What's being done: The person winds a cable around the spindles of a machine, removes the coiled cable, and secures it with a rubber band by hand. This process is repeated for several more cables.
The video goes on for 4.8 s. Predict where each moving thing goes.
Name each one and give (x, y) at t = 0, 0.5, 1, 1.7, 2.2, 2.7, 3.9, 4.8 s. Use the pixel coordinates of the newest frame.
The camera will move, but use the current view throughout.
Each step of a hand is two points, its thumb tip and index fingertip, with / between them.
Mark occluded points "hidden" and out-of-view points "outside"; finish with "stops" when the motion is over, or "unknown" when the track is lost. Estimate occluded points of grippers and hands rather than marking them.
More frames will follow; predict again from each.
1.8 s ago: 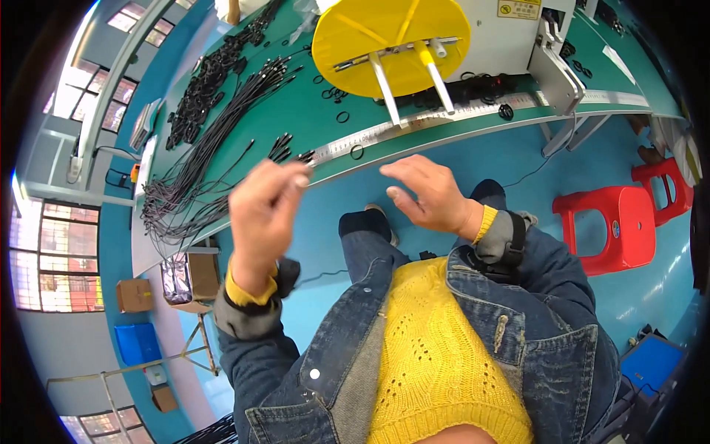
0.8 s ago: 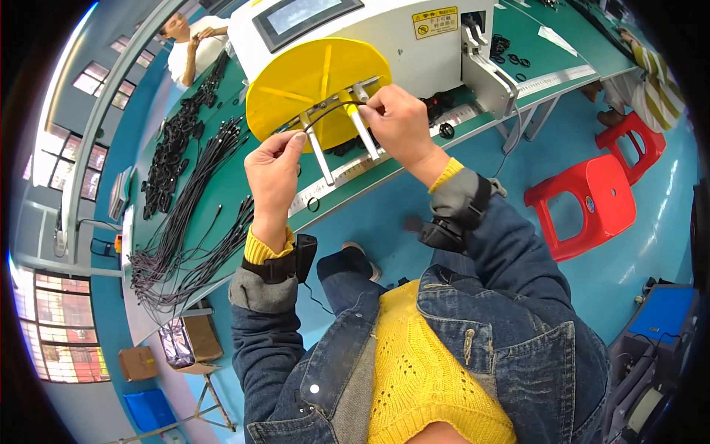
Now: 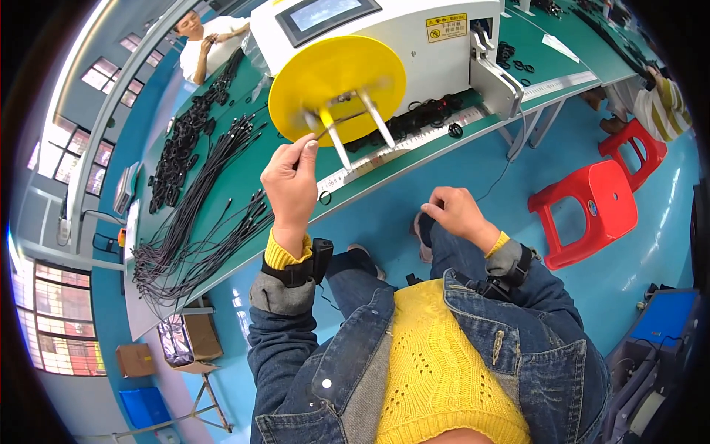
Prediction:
black cable: (336, 122) (355, 133) (371, 131) (378, 137) (384, 134) (384, 118) (386, 120) (406, 166)
left hand: (313, 142)/(311, 135) (331, 159)/(327, 146) (355, 155)/(344, 133) (423, 197)/(424, 177) (364, 146)/(367, 129) (366, 137)/(371, 123) (382, 127)/(353, 92) (403, 171)/(393, 157)
right hand: (425, 207)/(435, 206) (422, 211)/(432, 212) (417, 194)/(428, 194) (406, 179)/(399, 164) (410, 140)/(406, 139) (404, 122)/(406, 121) (407, 128)/(402, 75) (402, 162)/(408, 141)

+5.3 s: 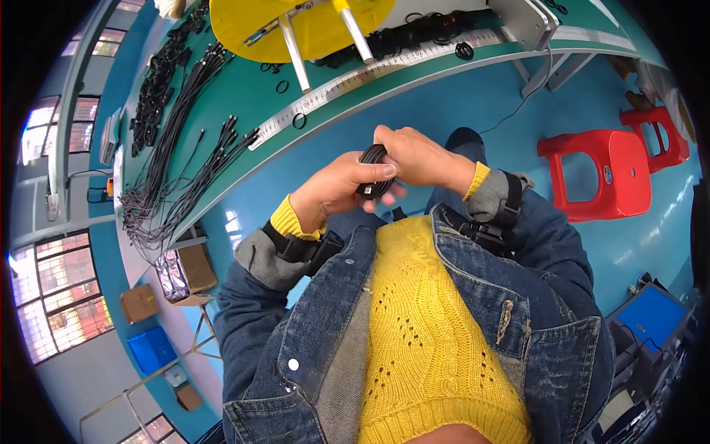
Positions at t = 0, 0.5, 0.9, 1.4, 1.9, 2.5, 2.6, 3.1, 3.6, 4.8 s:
black cable: (375, 172) (361, 178) (337, 196) (272, 191) (301, 164) (322, 163) (314, 162) (336, 171) (317, 172) (284, 190)
black rubber band: (300, 121) (300, 121) (300, 121) (298, 129) (341, 162) (354, 158) (346, 161) (352, 138) (357, 153) (306, 184)
left hand: (391, 158)/(394, 170) (374, 193)/(379, 197) (344, 207)/(350, 211) (269, 191)/(273, 189) (309, 165)/(307, 160) (340, 163)/(333, 158) (329, 161)/(324, 157) (352, 185)/(348, 181) (332, 178)/(320, 160) (247, 200)/(261, 185)
right hand: (378, 159)/(383, 147) (360, 176)/(352, 173) (338, 188)/(329, 184) (269, 143)/(267, 134) (319, 166)/(325, 175) (341, 149)/(339, 160) (341, 161)/(338, 174) (337, 161)/(325, 145) (336, 142)/(331, 144) (271, 189)/(260, 187)

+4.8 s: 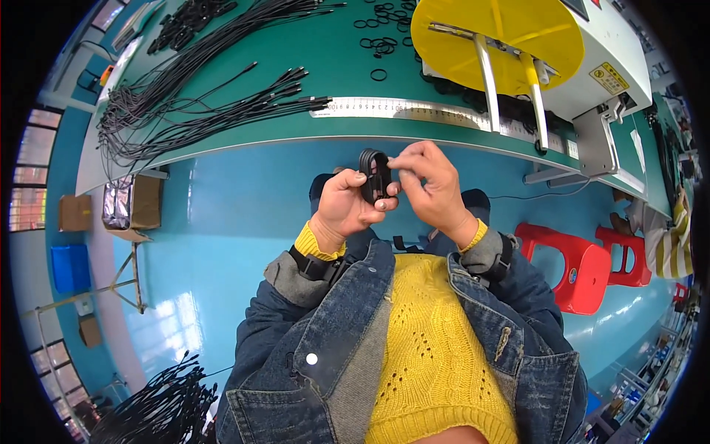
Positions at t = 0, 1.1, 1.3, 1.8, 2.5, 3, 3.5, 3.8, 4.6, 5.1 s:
black cable: (375, 175) outside outside outside hidden hidden hidden hidden hidden hidden
black cable: (216, 88) (216, 88) (206, 94) (223, 137) (467, 122) (480, 29) (465, 33) (462, 46) (469, 78) (468, 84)
left hand: (360, 167)/(389, 161) (170, 60)/(171, 57) (192, 91)/(185, 84) (228, 156)/(227, 146) (616, 161)/(613, 158) (589, 67)/(582, 66) (566, 67)/(561, 58) (575, 88)/(585, 71) (607, 123)/(615, 93) (610, 128)/(602, 74)
right hand: (404, 174)/(395, 164) (381, 208)/(378, 210) (386, 200)/(384, 201) (402, 199)/(392, 193) (634, 193)/(648, 186) (601, 98)/(603, 93) (579, 186)/(576, 185) (566, 199)/(562, 198) (603, 161)/(601, 158) (594, 129)/(621, 100)

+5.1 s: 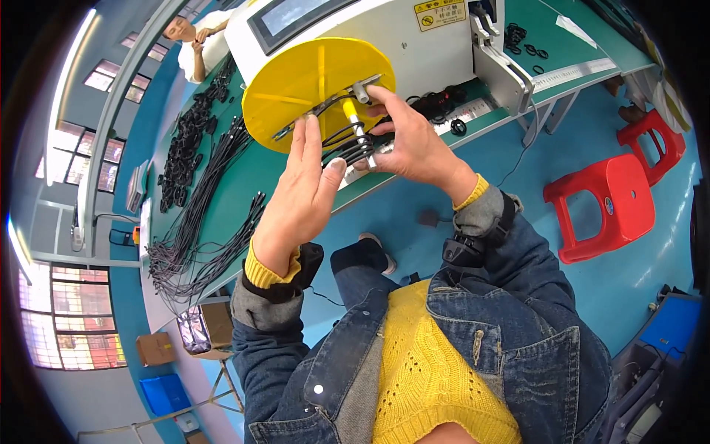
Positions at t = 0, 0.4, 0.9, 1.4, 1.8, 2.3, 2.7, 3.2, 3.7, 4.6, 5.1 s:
black cable: (353, 147) (349, 144) (384, 213) (394, 252) (400, 255) (400, 260) (398, 256) (402, 250) (415, 256) (382, 132) (352, 160)
black rubber band: hidden hidden hidden hidden hidden hidden hidden hidden hidden (406, 134) (420, 140)
left hand: (336, 163)/(308, 123) (342, 156)/(329, 137) (383, 228)/(366, 213) (407, 236)/(414, 247) (411, 263)/(415, 268) (411, 255)/(412, 265) (412, 254)/(413, 259) (415, 262)/(414, 264) (429, 268)/(425, 270) (401, 129)/(403, 138) (367, 159)/(367, 166)
right hand: (361, 155)/(369, 90) (351, 166)/(361, 113) (385, 203)/(389, 184) (399, 239)/(402, 229) (402, 253)/(401, 243) (405, 251)/(407, 243) (407, 248)/(410, 240) (406, 250)/(402, 245) (423, 254)/(418, 243) (414, 128)/(414, 128) (423, 140)/(422, 143)

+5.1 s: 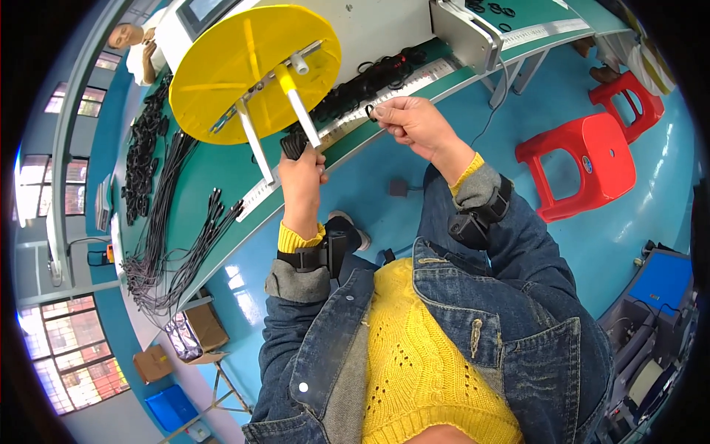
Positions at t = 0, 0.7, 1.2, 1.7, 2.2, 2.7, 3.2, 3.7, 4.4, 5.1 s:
black cable: (295, 147) (309, 207) (339, 225) (326, 237) (247, 283) hidden hidden hidden hidden hidden
black cable: hidden hidden hidden hidden hidden (177, 267) (188, 328) (235, 183) (225, 97) (219, 130)
black rubber band: (371, 112) (341, 223) (327, 233) hidden hidden hidden hidden hidden hidden hidden
left hand: (312, 142)/(313, 150) (325, 207)/(331, 207) (358, 237)/(356, 236) (344, 245)/(337, 230) (253, 293)/(254, 294) (176, 258)/(173, 257) (232, 316)/(232, 317) (211, 209)/(212, 196) (206, 144)/(212, 135) (211, 180)/(195, 160)
right hand: (375, 112)/(373, 115) (345, 224)/(336, 223) (341, 231)/(327, 216) (310, 244)/(317, 226) (310, 284)/(326, 281) (322, 276)/(330, 268) (279, 274)/(255, 266) (311, 169)/(291, 160) (339, 113)/(341, 109) (379, 192)/(382, 191)

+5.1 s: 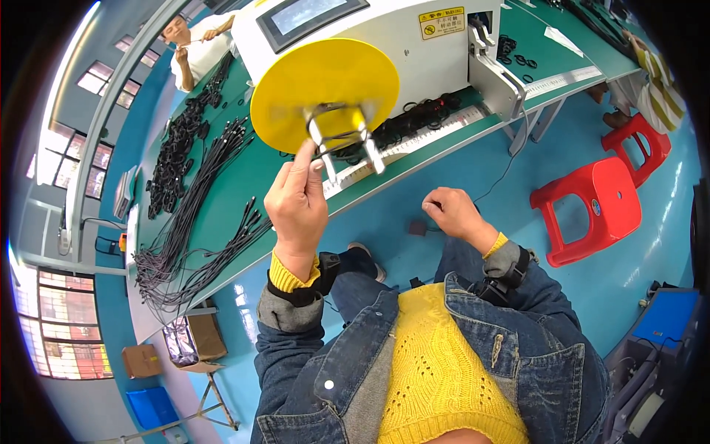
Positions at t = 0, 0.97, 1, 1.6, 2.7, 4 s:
black cable: (333, 122) (372, 133) (372, 132) (373, 132) (404, 221) (403, 258)
left hand: (315, 159)/(306, 139) (362, 142)/(349, 115) (362, 141)/(349, 114) (368, 140)/(333, 111) (409, 235)/(396, 227) (417, 268)/(418, 272)
right hand: (427, 205)/(428, 205) (390, 147)/(392, 121) (390, 146)/(392, 115) (392, 138)/(390, 75) (409, 220)/(413, 205) (409, 253)/(405, 248)

